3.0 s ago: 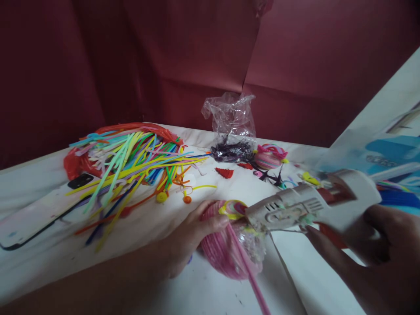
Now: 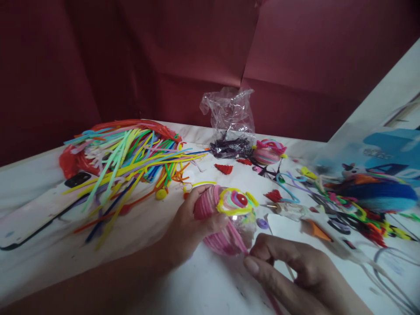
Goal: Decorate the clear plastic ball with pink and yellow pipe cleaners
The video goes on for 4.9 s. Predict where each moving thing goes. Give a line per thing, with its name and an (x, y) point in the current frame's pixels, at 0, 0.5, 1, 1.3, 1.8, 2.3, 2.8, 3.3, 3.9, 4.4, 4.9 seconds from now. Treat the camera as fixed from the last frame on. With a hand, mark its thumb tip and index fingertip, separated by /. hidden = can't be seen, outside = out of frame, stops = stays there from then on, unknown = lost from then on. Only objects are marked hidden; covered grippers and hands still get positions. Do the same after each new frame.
clear plastic ball decorated in pink and yellow: (225, 220) (225, 221) (225, 219) (225, 218) (227, 215) (224, 229) (233, 223) (230, 219) (228, 219) (227, 220) (230, 216)
pink pipe cleaner: (249, 257) (253, 251) (249, 245) (249, 244) hidden hidden hidden (254, 243) (247, 239) (245, 240) (250, 234)
left hand: (230, 212)/(221, 188) (228, 211)/(219, 190) (227, 214)/(217, 190) (229, 219)/(218, 188) (235, 249)/(215, 187) (209, 210)/(211, 191) (207, 201)/(215, 182) (238, 247)/(225, 187) (234, 232)/(225, 193) (225, 235)/(222, 192) (226, 225)/(224, 183)
right hand: (240, 252)/(253, 281) (249, 238)/(256, 267) (245, 237)/(253, 265) (243, 237)/(256, 252) (249, 239)/(237, 201) unknown

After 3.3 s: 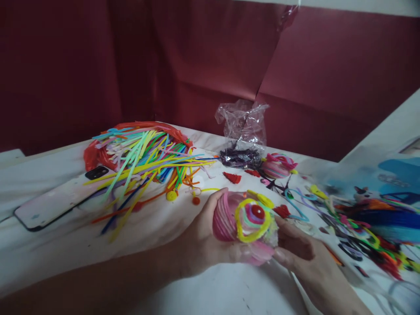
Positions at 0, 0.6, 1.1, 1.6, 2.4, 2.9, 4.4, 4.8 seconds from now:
pink pipe cleaner: (268, 253) (261, 249) (258, 249) (263, 244) (260, 233) (259, 233) (257, 235) (257, 238)
left hand: (260, 253)/(242, 195) (254, 239)/(242, 200) (242, 241)/(238, 199) (246, 231)/(239, 191) (208, 234)/(226, 211) (202, 190)/(204, 199) (218, 202)/(223, 204) (265, 239)/(258, 192)
right hand: (270, 246)/(254, 207) (264, 241)/(251, 210) (260, 243)/(248, 212) (265, 237)/(253, 209) (262, 222)/(255, 212) (261, 224)/(253, 212) (259, 226)/(250, 214) (259, 227)/(249, 214)

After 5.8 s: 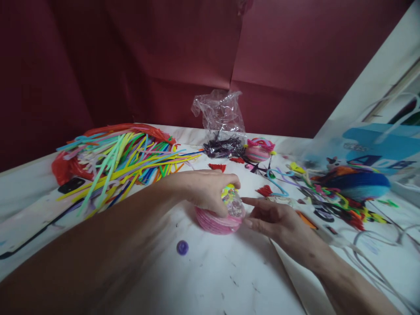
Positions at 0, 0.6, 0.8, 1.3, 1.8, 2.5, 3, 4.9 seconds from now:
clear plastic ball decorated in pink and yellow: (220, 209) (217, 212) (213, 210) stops
pink pipe cleaner: (239, 221) (238, 218) (233, 217) (233, 213) (232, 212) (229, 213) (232, 212) (246, 217)
left hand: (225, 217)/(238, 192) (215, 217)/(236, 197) (207, 215)/(231, 196) (201, 212)/(229, 197) (199, 214)/(229, 197) (204, 214)/(227, 187) (208, 217)/(225, 181) (206, 219)/(220, 185)
right hand: (239, 218)/(235, 204) (234, 217)/(248, 221) (230, 217)/(243, 215) (236, 210)/(248, 216) (231, 209)/(241, 210) (227, 208)/(217, 191) (231, 208)/(223, 194) unknown

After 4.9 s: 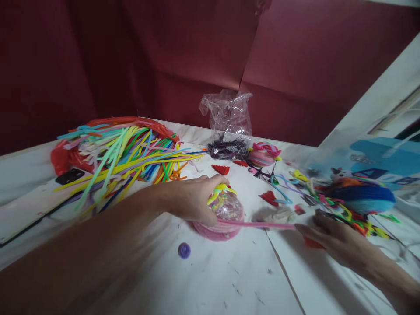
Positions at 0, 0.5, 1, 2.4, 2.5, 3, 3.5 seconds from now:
pink pipe cleaner: (256, 225) (242, 229) (246, 226) (246, 227) (248, 227) (242, 228) (239, 226)
left hand: (214, 224)/(228, 188) (219, 228)/(231, 187) (190, 173)/(182, 182) (213, 208)/(229, 206) (216, 207)/(228, 209) (220, 210)/(222, 207) (227, 219)/(236, 205)

